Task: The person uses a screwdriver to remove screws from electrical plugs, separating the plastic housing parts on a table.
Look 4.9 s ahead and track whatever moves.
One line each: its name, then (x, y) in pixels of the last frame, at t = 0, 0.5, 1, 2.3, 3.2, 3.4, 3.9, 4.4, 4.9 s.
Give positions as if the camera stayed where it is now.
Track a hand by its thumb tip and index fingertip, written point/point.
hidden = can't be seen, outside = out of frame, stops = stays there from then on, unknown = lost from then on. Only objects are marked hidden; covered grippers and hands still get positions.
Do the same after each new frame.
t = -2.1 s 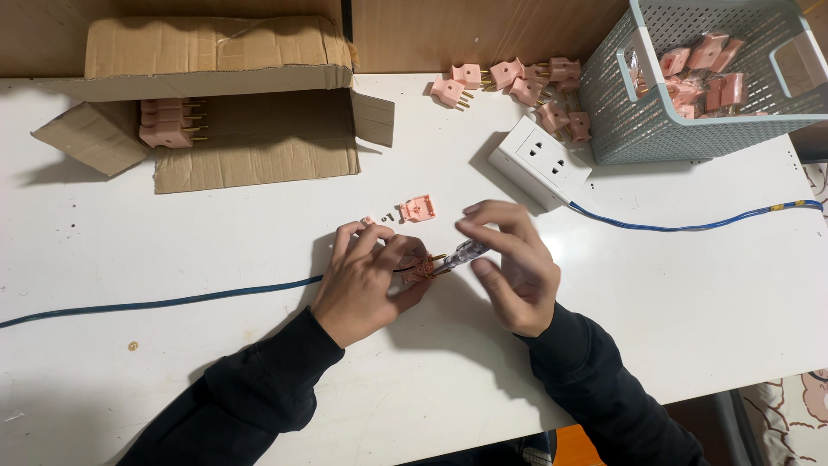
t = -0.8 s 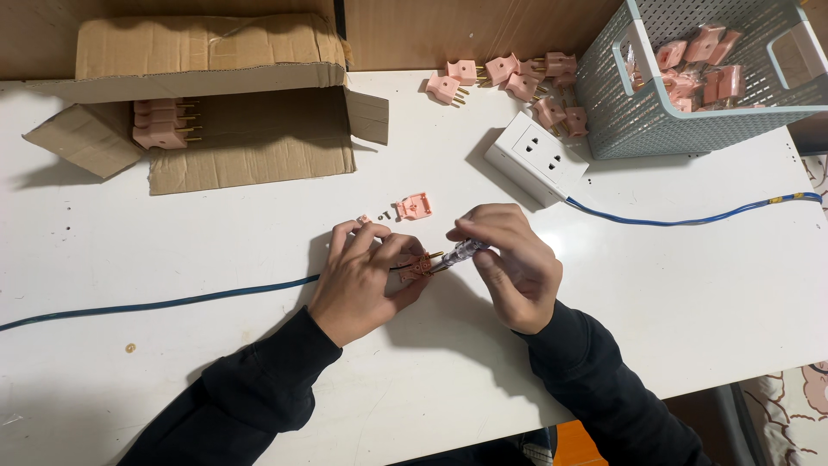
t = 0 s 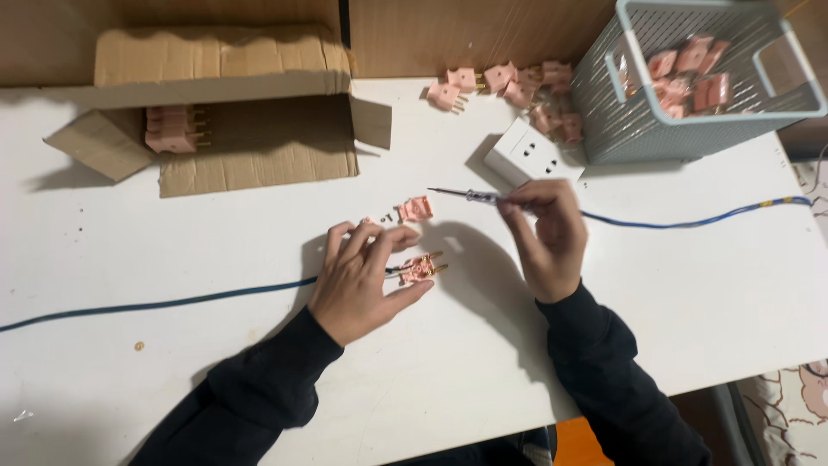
pink plug base with brass pins: (418, 269) (421, 267) (422, 270) (426, 266) (429, 264) (429, 263) (433, 260) (424, 260) (399, 242)
blue cable with stripped ends: (168, 302) (169, 303) (166, 305) (154, 293) (173, 274) stops
left hand: (431, 284)/(414, 240) (413, 274)/(403, 257) (409, 271)/(399, 271) (348, 197)/(335, 193) (420, 276)/(414, 256) (422, 274)/(411, 258) (421, 260)/(407, 264) (432, 288)/(430, 249) (403, 262)/(400, 225)
right hand: (508, 200)/(513, 194) (456, 252)/(460, 220) (419, 283)/(426, 255) (432, 274)/(433, 245) (438, 277)/(439, 247) (438, 272)/(438, 252) (446, 263)/(441, 261) (442, 263)/(432, 251) (447, 252)/(440, 232)

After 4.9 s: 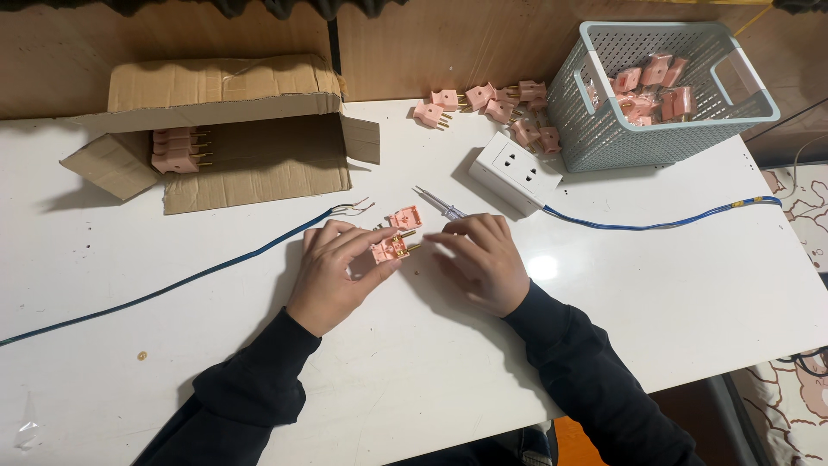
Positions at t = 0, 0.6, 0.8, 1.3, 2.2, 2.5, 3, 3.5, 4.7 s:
pink plug base with brass pins: (389, 249) (396, 264) stops
left hand: (394, 267)/(390, 232) (402, 278)/(401, 250) (410, 274)/(402, 241) (398, 257)/(402, 257) (402, 283)/(397, 236) (401, 280)/(397, 242) (398, 281)/(397, 241) (400, 281)/(397, 239) (400, 282)/(390, 245)
right hand: (436, 256)/(427, 237) (438, 267)/(442, 265) (434, 267)/(437, 262) (408, 257)/(410, 256) (407, 266)/(414, 261) (407, 267)/(414, 263) (408, 269)/(415, 262) (409, 273)/(409, 267) (409, 274)/(415, 263)

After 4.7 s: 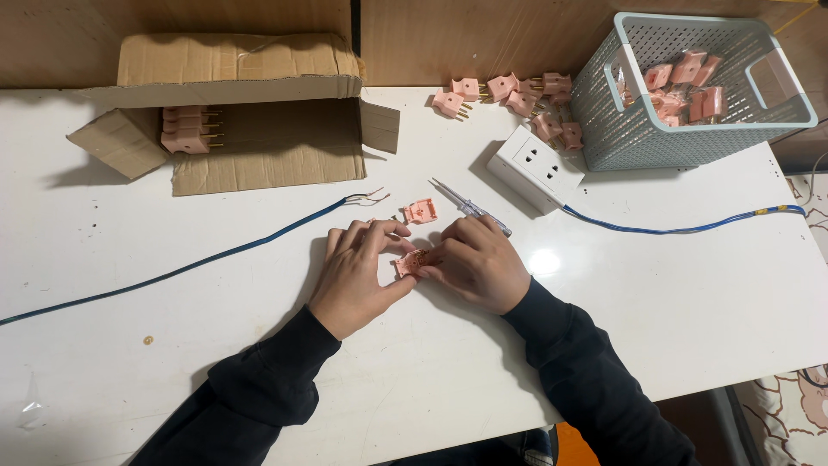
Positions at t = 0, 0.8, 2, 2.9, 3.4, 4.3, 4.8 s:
clear-handled screwdriver: (468, 207) (468, 207) (468, 207) (468, 207) (468, 207) (479, 200) (463, 229)
small pink clamp piece: (374, 224) (374, 224) (415, 257) (413, 259) (413, 260) (413, 260) hidden
left hand: (413, 277)/(406, 239) (390, 245)/(362, 217) (416, 269)/(403, 250) (420, 273)/(403, 248) (418, 273)/(409, 252) (415, 273)/(403, 246) (415, 276)/(401, 243)
right hand: (424, 270)/(430, 259) (436, 251)/(437, 247) (429, 271)/(425, 248) (424, 277)/(426, 252) (424, 277)/(426, 252) (483, 215)/(488, 202) (472, 229)/(472, 191)

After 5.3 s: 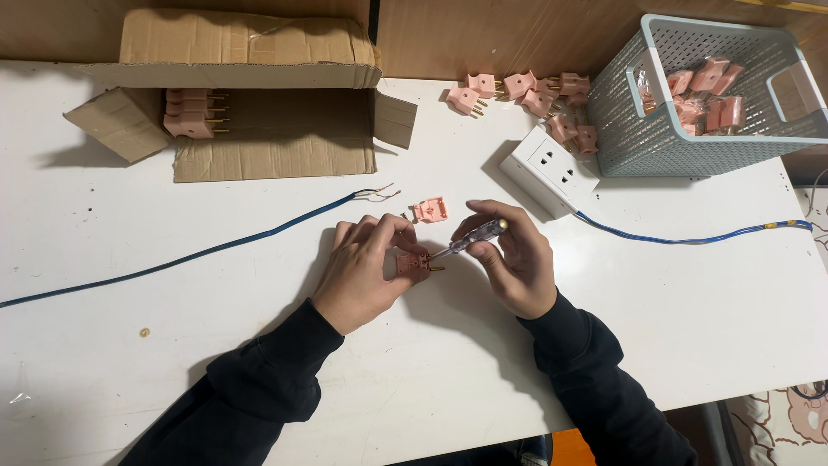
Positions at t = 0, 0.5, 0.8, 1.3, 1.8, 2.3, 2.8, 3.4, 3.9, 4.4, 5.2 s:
clear-handled screwdriver: (468, 239) (451, 244) (450, 242) (452, 243) (454, 241) (461, 244) (462, 243) (461, 247) (469, 246) (462, 247) (477, 244)
right hand: (470, 243)/(472, 205) (444, 250)/(448, 225) (445, 240)/(448, 222) (461, 232)/(443, 213) (448, 240)/(454, 216) (472, 240)/(451, 215) (450, 241)/(454, 218) (453, 242)/(452, 222) (472, 243)/(447, 218) (446, 236)/(445, 221) (458, 249)/(447, 216)

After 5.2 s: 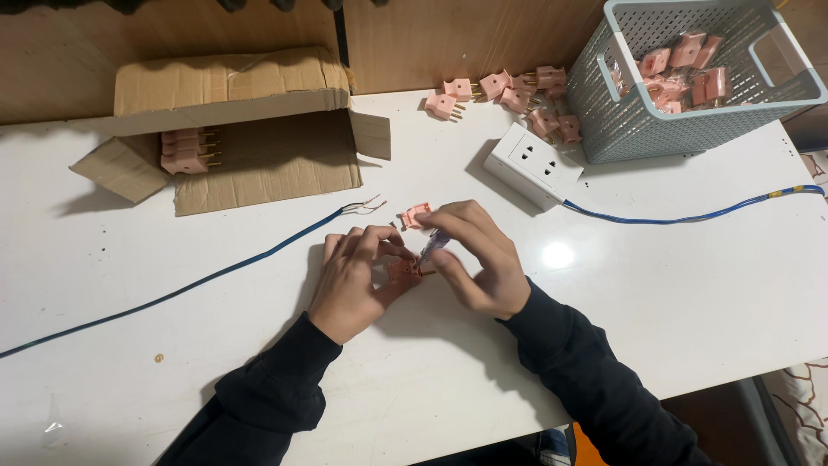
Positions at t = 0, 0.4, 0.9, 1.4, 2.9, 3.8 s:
clear-handled screwdriver: (433, 245) (484, 190) (456, 186) stops
pink plug cover: (414, 216) (414, 216) (414, 216) (428, 218) (401, 262) (400, 257)
left hand: (414, 280)/(399, 247) (415, 280)/(400, 251) (386, 261)/(367, 216) (391, 280)/(381, 259) (387, 276)/(379, 257) (388, 263)/(388, 254)
right hand: (432, 251)/(419, 221) (494, 192)/(504, 184) (474, 207)/(471, 192) (442, 220)/(432, 211) (410, 277)/(401, 266) (406, 270)/(397, 238)

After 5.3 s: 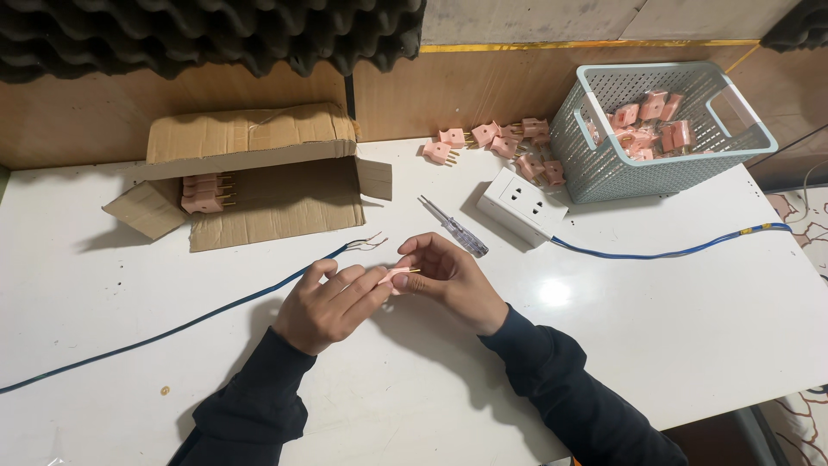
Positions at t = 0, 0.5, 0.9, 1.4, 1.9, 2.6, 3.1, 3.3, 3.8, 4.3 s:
clear-handled screwdriver: (454, 227) (454, 227) (454, 227) (454, 227) (454, 227) (454, 227) (447, 249) (431, 268) (424, 276) (424, 278)
pink plug base with brass pins: (396, 281) (392, 274) (372, 257) (377, 257) (391, 263) (392, 265) (365, 247) stops
pink plug cover: (397, 276) (393, 270) (374, 253) (377, 254) (390, 260) (391, 262) (365, 245) stops
left hand: (385, 282)/(389, 285) (384, 280)/(393, 279) (362, 261)/(367, 250) (381, 263)/(378, 247) (399, 279)/(392, 258) (392, 276)/(389, 262) (366, 260)/(359, 249) stops
right hand: (393, 284)/(398, 254) (402, 272)/(392, 245) (414, 279)/(414, 268) (409, 268)/(409, 265) (403, 270)/(407, 267) (416, 261)/(431, 234) (448, 262)/(451, 247) (438, 279)/(439, 265) (436, 283)/(426, 280) (439, 286)/(422, 285)

